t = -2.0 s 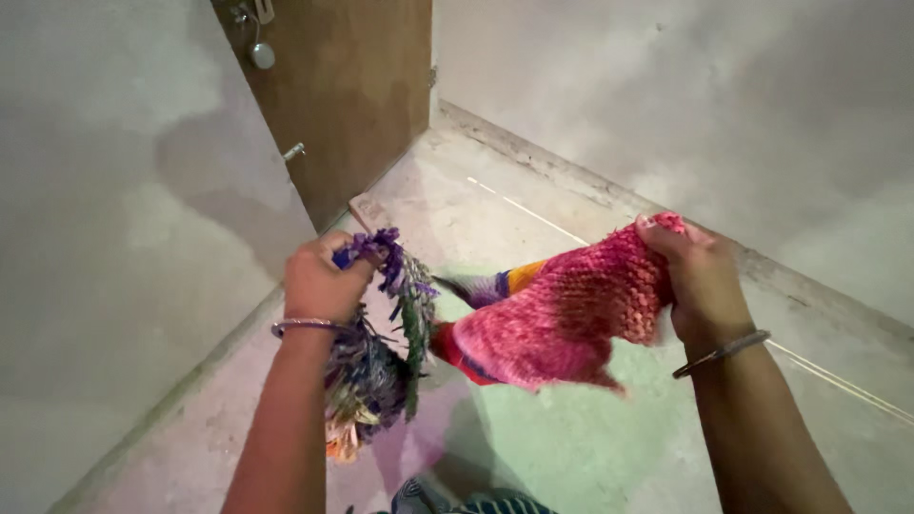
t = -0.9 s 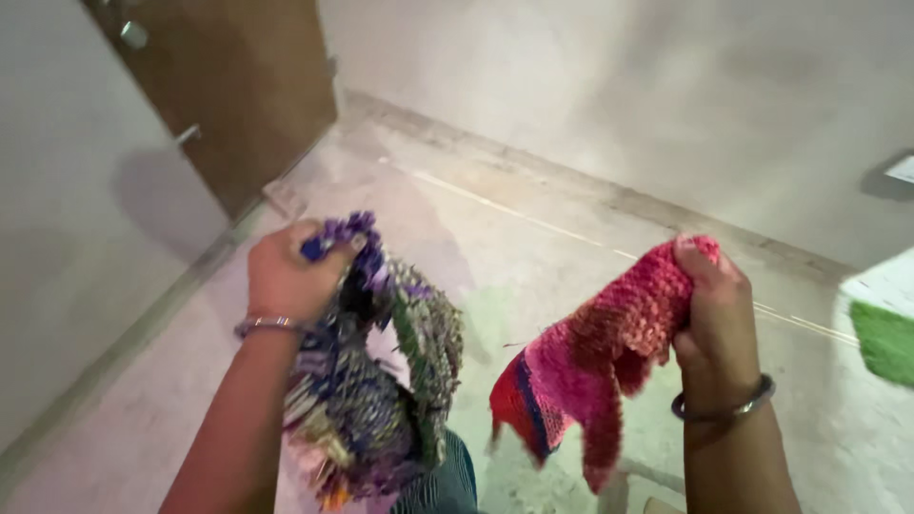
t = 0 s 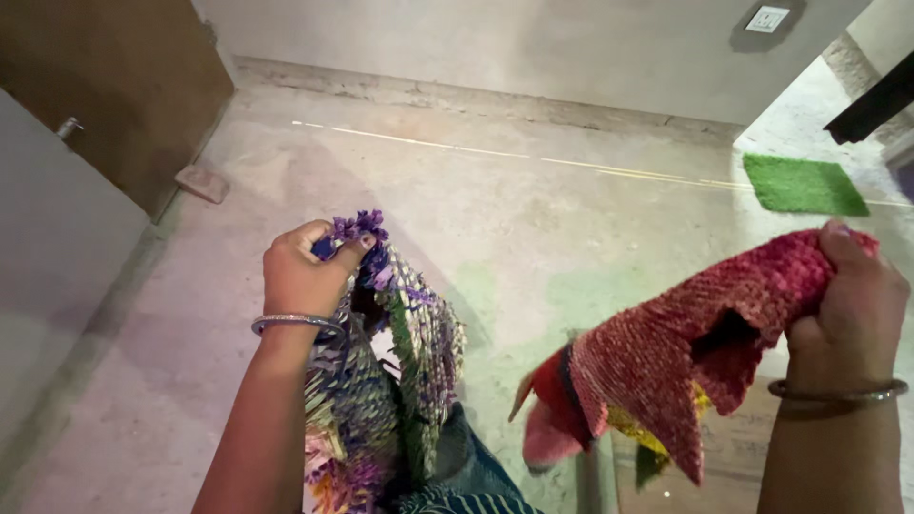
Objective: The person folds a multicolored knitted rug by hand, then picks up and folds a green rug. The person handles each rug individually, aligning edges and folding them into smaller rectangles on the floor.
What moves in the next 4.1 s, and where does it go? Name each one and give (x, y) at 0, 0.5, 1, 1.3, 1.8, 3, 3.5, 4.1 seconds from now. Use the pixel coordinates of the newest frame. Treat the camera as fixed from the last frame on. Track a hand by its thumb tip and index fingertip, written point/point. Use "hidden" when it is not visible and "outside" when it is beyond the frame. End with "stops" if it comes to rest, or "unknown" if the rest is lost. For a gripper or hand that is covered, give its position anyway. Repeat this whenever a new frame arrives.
purple woven rag rug: (383, 364) (532, 353) (549, 402) (478, 390) outside outside outside outside
pink multicolored knitted rug: (668, 364) (707, 383) (633, 425) (633, 425) (633, 425) hidden hidden hidden
left hand: (366, 239)/(346, 246) (522, 250)/(496, 256) (556, 280)/(531, 278) (483, 332)/(458, 324) outside outside outside unknown
right hand: (836, 221)/(835, 218) (887, 288)/(889, 277) (572, 323)/(559, 272) (555, 299)/(556, 280) (470, 296)/(469, 285) outside unknown

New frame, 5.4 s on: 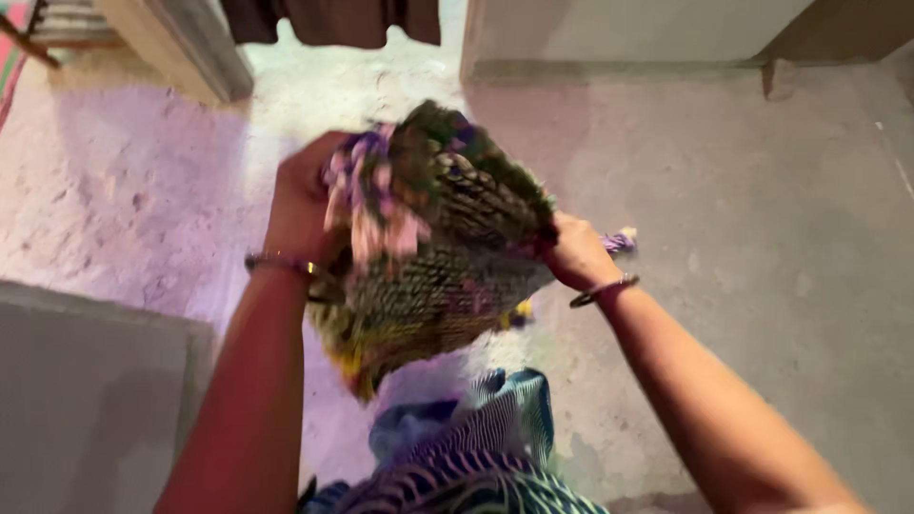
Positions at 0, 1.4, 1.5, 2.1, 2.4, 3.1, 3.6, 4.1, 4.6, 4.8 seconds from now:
purple woven rag rug: (431, 250) (246, 175) (232, 165) (285, 242) (285, 242) (285, 242) (285, 242) hidden hidden hidden
left hand: (380, 172)/(386, 154) (105, 43)/(100, 27) (99, 62)/(94, 47) (138, 284)/(151, 267) (140, 249)/(147, 235) (479, 276)/(486, 267) (738, 377)/(751, 372) (898, 412)/(906, 418) outside outside
right hand: (534, 239)/(532, 225) (288, 39)/(277, 33) (265, 30)/(255, 27) (249, 198)/(253, 198) (213, 177)/(214, 179) (606, 296)/(593, 291) (884, 502)/(864, 484) outside outside outside

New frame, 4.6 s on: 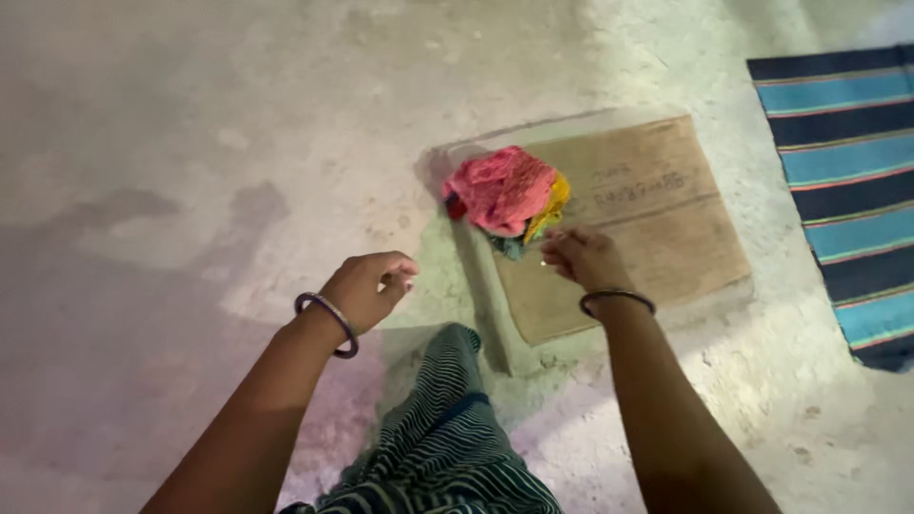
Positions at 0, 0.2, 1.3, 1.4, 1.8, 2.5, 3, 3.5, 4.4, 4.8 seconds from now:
pink multicolored knitted rug: (506, 196) (506, 196) (506, 196) (509, 191) (506, 202) (522, 116) outside outside outside outside
left hand: (405, 276)/(412, 265) (445, 207)/(449, 197) (425, 189)/(431, 186) (427, 192)/(433, 189) (436, 182)/(441, 179) (454, 111)/(462, 102) (497, 88)/outside outside (473, 6)/outside outside
right hand: (551, 231)/(545, 236) (553, 205)/(546, 206) (508, 211)/(546, 183) (516, 206)/(558, 190) (512, 242)/(522, 240) (557, 87)/(566, 83) outside outside outside outside

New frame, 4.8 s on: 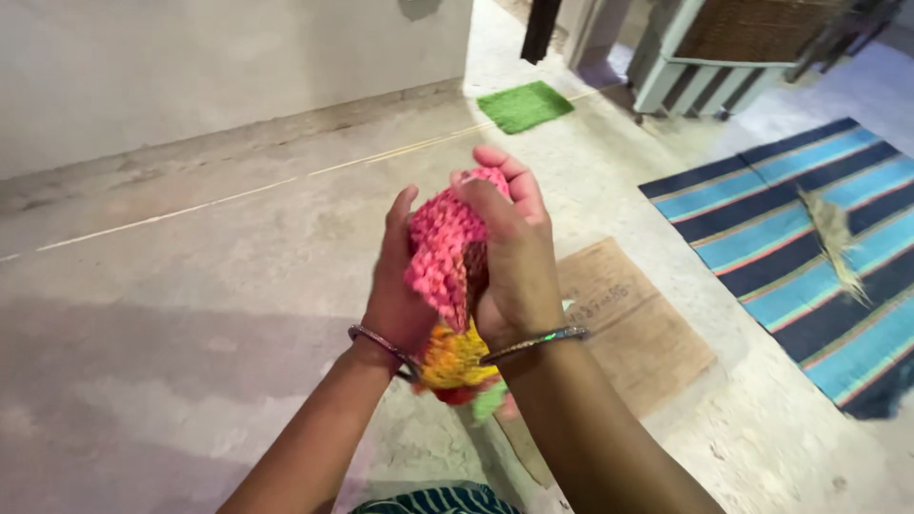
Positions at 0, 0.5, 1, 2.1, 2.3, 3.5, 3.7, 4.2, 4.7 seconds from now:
pink multicolored knitted rug: (457, 278) (486, 279) (427, 279) (431, 244) (424, 233) (384, 295) (365, 307) (356, 312) (366, 303)
left hand: (466, 259)/(416, 188) (455, 203)/(455, 183) (407, 188)/(406, 168) (345, 176)/(339, 165) (332, 173)/(327, 165) (347, 214)/(344, 195) (328, 241)/(314, 222) (217, 266)/(220, 258) (168, 288)/(177, 276)
right hand: (468, 183)/(481, 152) (541, 229)/(587, 175) (488, 302)/(485, 288) (551, 169)/(551, 156) (553, 162)/(556, 154) (409, 280)/(404, 280) (417, 278)/(412, 282) (490, 213)/(475, 209) (524, 168)/(507, 161)

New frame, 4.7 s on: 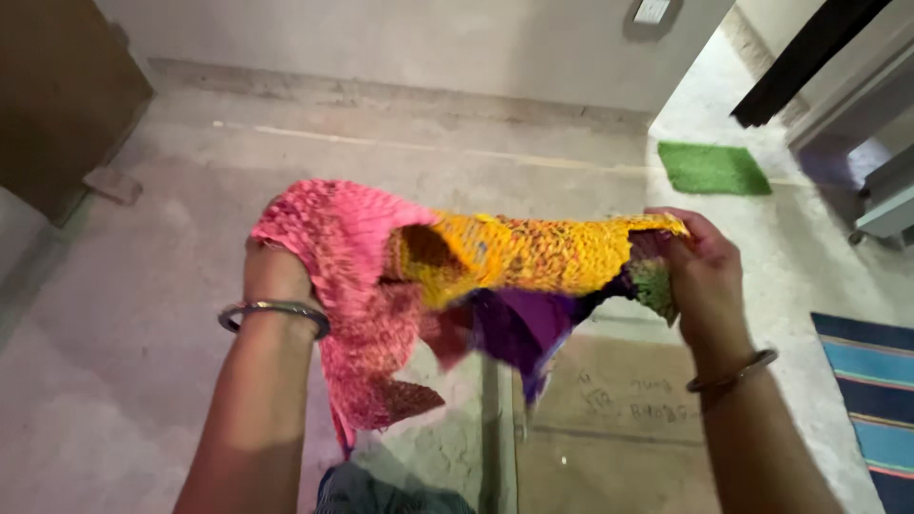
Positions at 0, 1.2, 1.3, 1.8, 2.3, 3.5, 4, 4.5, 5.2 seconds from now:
pink multicolored knitted rug: (443, 286) (452, 310) (461, 304) (464, 313) (436, 318) (431, 228) (416, 235) (402, 222) (333, 233)
left hand: (297, 194)/(310, 188) (326, 203)/(333, 193) (340, 213)/(348, 202) (431, 239)/(438, 232) (438, 240)/(453, 226) (389, 240)/(394, 220) (331, 188)/(335, 180) (278, 135)/(280, 117) (254, 126)/(257, 103)
right hand: (664, 232)/(650, 216) (617, 277)/(612, 262) (669, 264)/(666, 248) (611, 248)/(603, 231) (462, 266)/(463, 214) (465, 76)/(473, 53) (550, 150)/(554, 145) (571, 193)/(575, 188) (488, 226)/(495, 218)

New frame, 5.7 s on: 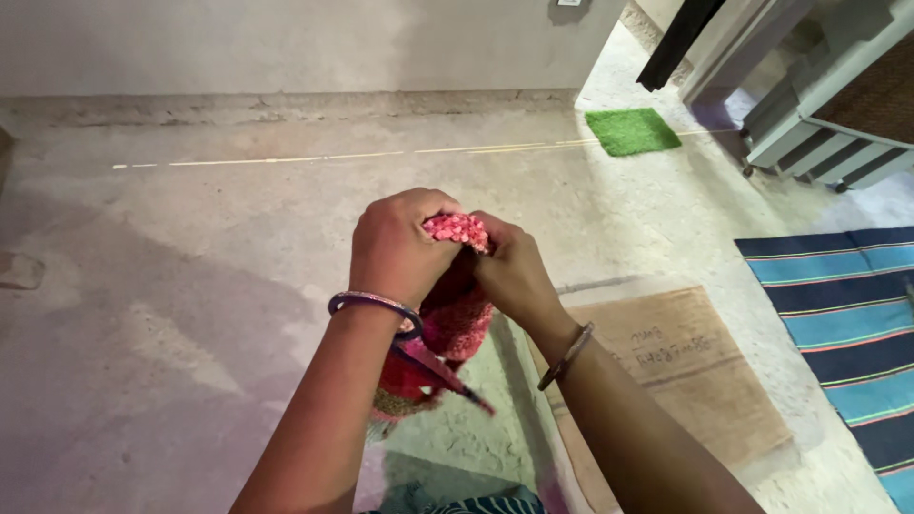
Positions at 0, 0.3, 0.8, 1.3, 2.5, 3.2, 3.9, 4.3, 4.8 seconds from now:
pink multicolored knitted rug: (443, 314) (439, 280) (500, 258) (507, 274) (521, 245) (589, 190) (586, 216) (560, 222) (597, 192)
left hand: (460, 227)/(458, 211) (433, 280)/(372, 184) (444, 284)/(424, 238) (386, 232)/(361, 213) (414, 165)/(398, 139) (501, 123)/(476, 105) (565, 150)/(555, 116) (554, 155)/(513, 118) (493, 223)/(478, 212)
right hand: (472, 255)/(448, 233) (488, 204)/(464, 173) (555, 144)/(548, 142) (652, 192)/(645, 182) (660, 189)/(648, 178) (690, 129)/(676, 131) (609, 170)/(602, 116) (571, 148)/(565, 133) (664, 86)/(668, 70)

